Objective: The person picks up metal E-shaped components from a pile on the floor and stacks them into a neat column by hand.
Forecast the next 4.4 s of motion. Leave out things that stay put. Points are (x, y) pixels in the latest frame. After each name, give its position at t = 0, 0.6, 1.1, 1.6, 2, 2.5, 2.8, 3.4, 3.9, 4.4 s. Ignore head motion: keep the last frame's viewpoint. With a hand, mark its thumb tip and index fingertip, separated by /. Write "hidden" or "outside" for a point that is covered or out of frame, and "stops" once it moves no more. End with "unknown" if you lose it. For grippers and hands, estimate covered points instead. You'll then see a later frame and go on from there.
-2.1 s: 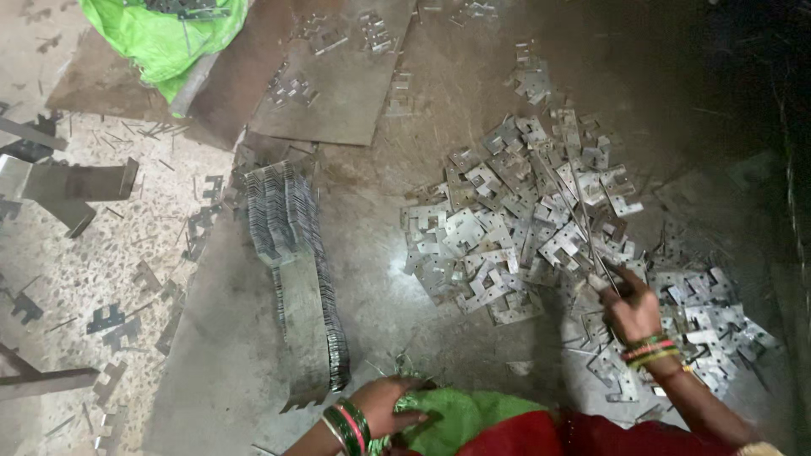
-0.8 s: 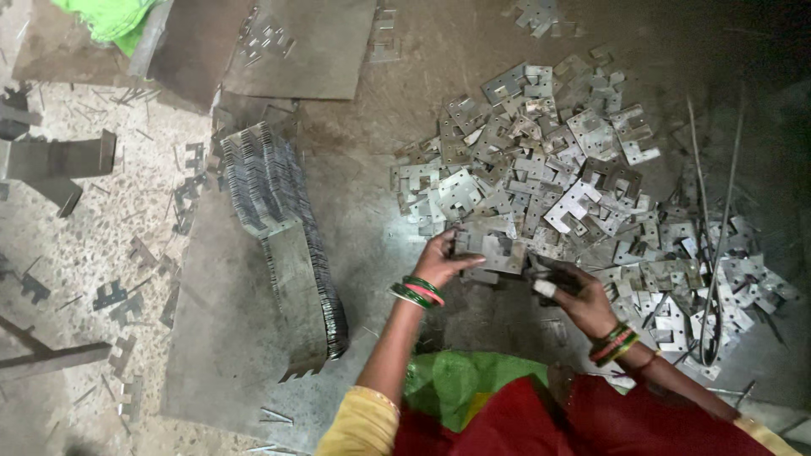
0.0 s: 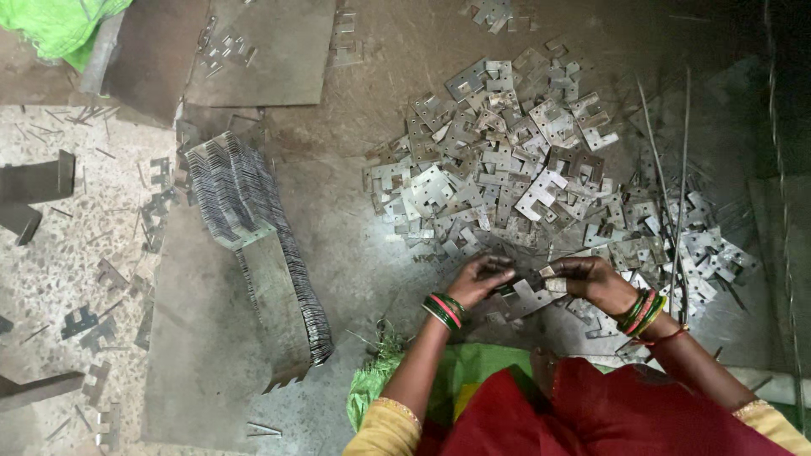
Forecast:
stack of E-shaped metal plates: hidden hidden hidden hidden (484, 236) (456, 272) (409, 277) (405, 295) (415, 287) (428, 291)
grey E-shaped metal plate: (527, 296) (548, 299) (547, 310) (550, 314) (569, 273) hidden hidden hidden hidden hidden
left hand: (506, 273)/(507, 265) (516, 273)/(512, 261) (528, 265)/(525, 257) (482, 250)/(483, 241) (502, 247)/(488, 227) (438, 259)/(445, 257) (394, 268)/(410, 264) (376, 278)/(394, 275) (376, 270)/(412, 266) (393, 271)/(419, 277)
right hand: (566, 290)/(548, 269) (581, 295)/(567, 279) (580, 305)/(566, 285) (590, 313)/(574, 294) (592, 274)/(587, 262) (519, 254)/(508, 235) (500, 276)/(478, 254) (464, 267)/(440, 255) (463, 251)/(467, 225) (466, 241)/(445, 224)

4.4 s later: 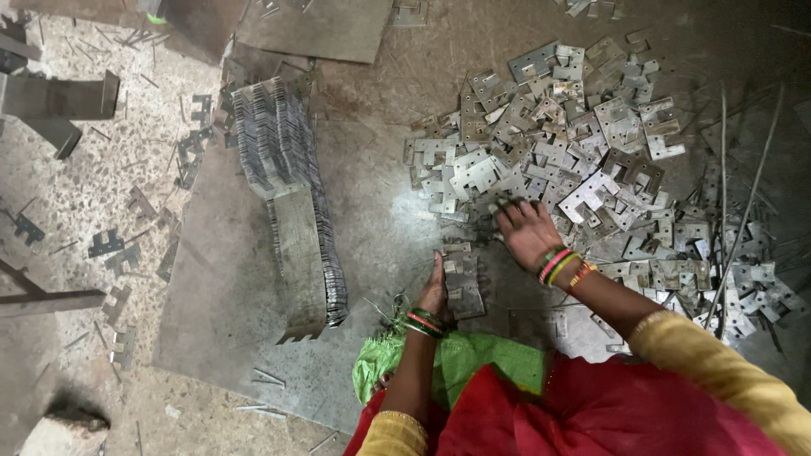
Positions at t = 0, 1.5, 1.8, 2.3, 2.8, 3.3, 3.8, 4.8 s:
stack of E-shaped metal plates: (463, 279) (489, 256) (497, 254) (496, 257) (492, 247) (496, 272) (496, 269) (485, 251)
E-shaped metal plates: hidden (562, 221) (549, 243) (545, 251) (557, 256) (529, 279) (579, 267) (535, 296)
left hand: (432, 253)/(454, 263) (480, 264)/(456, 255) (491, 261)/(469, 251) (486, 251)/(481, 247) (498, 259)/(489, 234) (475, 234)/(489, 240) (477, 235)/(479, 234) (441, 227)/(455, 232)
right hand: (514, 235)/(496, 214) (571, 235)/(578, 222) (569, 242)/(561, 226) (559, 252)/(557, 233) (566, 259)/(559, 248) (553, 291)/(540, 282) (584, 266)/(581, 252) (546, 295)/(550, 290)

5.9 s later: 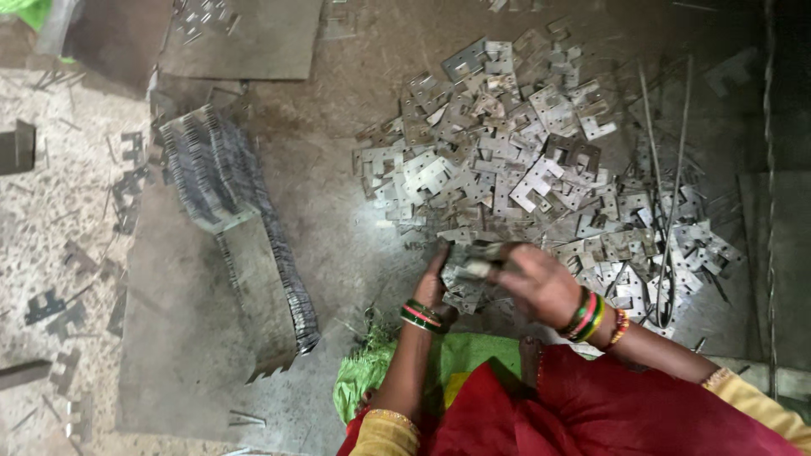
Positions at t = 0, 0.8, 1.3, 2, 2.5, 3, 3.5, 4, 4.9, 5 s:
stack of E-shaped metal plates: (466, 276) (470, 261) (477, 266) (478, 262) (479, 264) (480, 268) (471, 269) (474, 273) stops
shiny E-shaped metal plate: (536, 184) (524, 209) hidden hidden hidden hidden hidden hidden hidden hidden
dark E-shaped metal plate: (575, 157) (575, 157) (579, 154) (599, 151) (587, 167) (524, 202) (515, 204) hidden hidden hidden
left hand: (445, 252)/(453, 250) (440, 238)/(463, 239) (422, 239)/(469, 239) (439, 233)/(482, 235) (461, 236)/(484, 241) (463, 237)/(483, 241) (448, 238)/(476, 243) (467, 252)/(484, 256) (441, 239)/(473, 247) (442, 241)/(475, 250)
right hand: (513, 267)/(495, 255) (559, 206)/(532, 203) (594, 169)/(587, 135) (619, 166)/(610, 155) (601, 190)/(598, 157) (528, 225)/(531, 202) (538, 214)/(527, 205) (542, 206)/(540, 185) (532, 208)/(512, 195) (532, 180)/(527, 155)

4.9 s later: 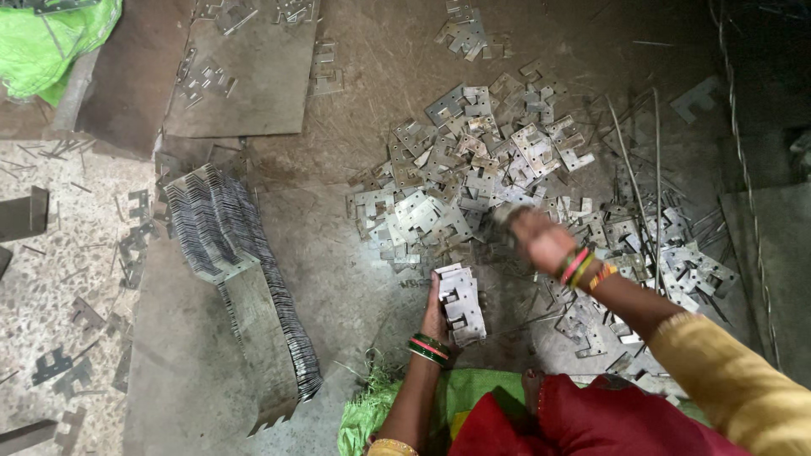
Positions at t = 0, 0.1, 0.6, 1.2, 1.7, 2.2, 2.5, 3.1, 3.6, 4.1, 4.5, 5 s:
stack of E-shaped metal plates: (461, 304) (463, 309) (462, 306) (463, 302) (461, 308) (459, 307) (462, 302) (457, 298) (461, 296) (458, 295) (450, 291) (453, 301)
grey E-shaped metal plate: hidden hidden hidden hidden (539, 210) (533, 234) (516, 253) hidden hidden hidden hidden hidden
grey E-shaped metal plate: hidden hidden hidden hidden hidden hidden hidden (551, 235) (545, 238) (454, 286) hidden hidden
left hand: (432, 275)/(465, 280) (433, 277)/(467, 283) (436, 276)/(462, 280) (431, 275)/(458, 272) (431, 278)/(448, 276) (429, 277)/(447, 276) (434, 278)/(455, 272) (437, 278)/(449, 273) (426, 268)/(456, 265) (429, 273)/(454, 269) (426, 276)/(440, 271) (440, 279)/(449, 275)
right hand: (518, 239)/(497, 228) (516, 212)/(509, 188) (548, 215)/(528, 206) (545, 212)/(536, 205) (532, 222)/(540, 214) (548, 229)/(552, 210) (527, 265)/(522, 244) (544, 261)/(511, 248) (549, 247)/(552, 229) (510, 224)/(491, 208) (497, 209)/(480, 194) (510, 235)/(475, 222)

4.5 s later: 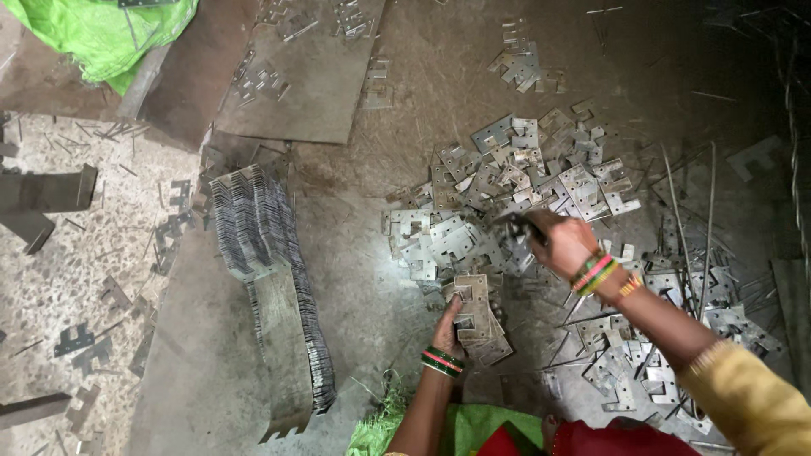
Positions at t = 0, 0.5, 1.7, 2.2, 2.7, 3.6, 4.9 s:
grey E-shaped metal plate: hidden hidden (498, 292) (508, 287) (519, 297) hidden hidden
right hand: (537, 241)/(521, 224) (547, 269)/(514, 251) (520, 304)/(513, 290) (529, 311)/(517, 294) (544, 292)/(538, 279) (530, 288)/(543, 259) (542, 280)/(557, 259)

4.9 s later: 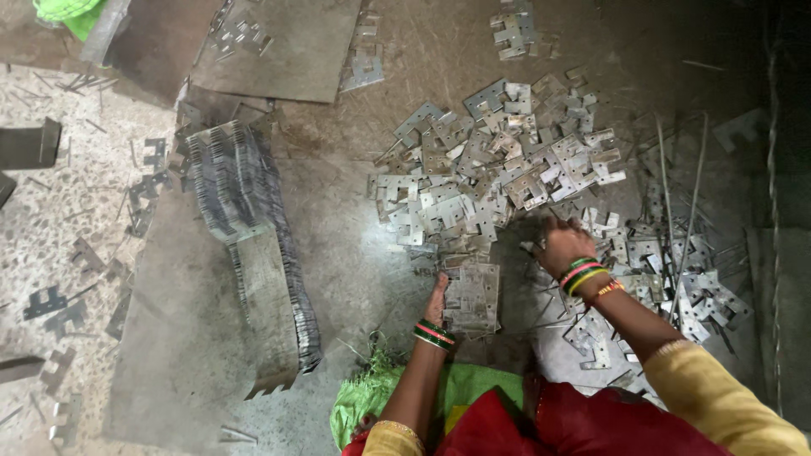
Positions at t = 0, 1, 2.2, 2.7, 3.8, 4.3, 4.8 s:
shiny E-shaped metal plate: (532, 238) (462, 297) (500, 275) hidden hidden hidden hidden
grey E-shaped metal plate: hidden hidden hidden hidden hidden (570, 230) (587, 233)
left hand: (443, 272)/(464, 270) (446, 276)/(463, 273) (430, 269)/(454, 261) (425, 273)/(448, 263) (448, 278)/(474, 276) (456, 282)/(474, 276) (457, 281)/(475, 274)
right hand: (535, 251)/(551, 230) (554, 261)/(523, 251) (533, 282)/(540, 264) (549, 338)/(548, 315) (588, 282)/(592, 272) (590, 244)/(586, 221) (599, 245)/(603, 235)

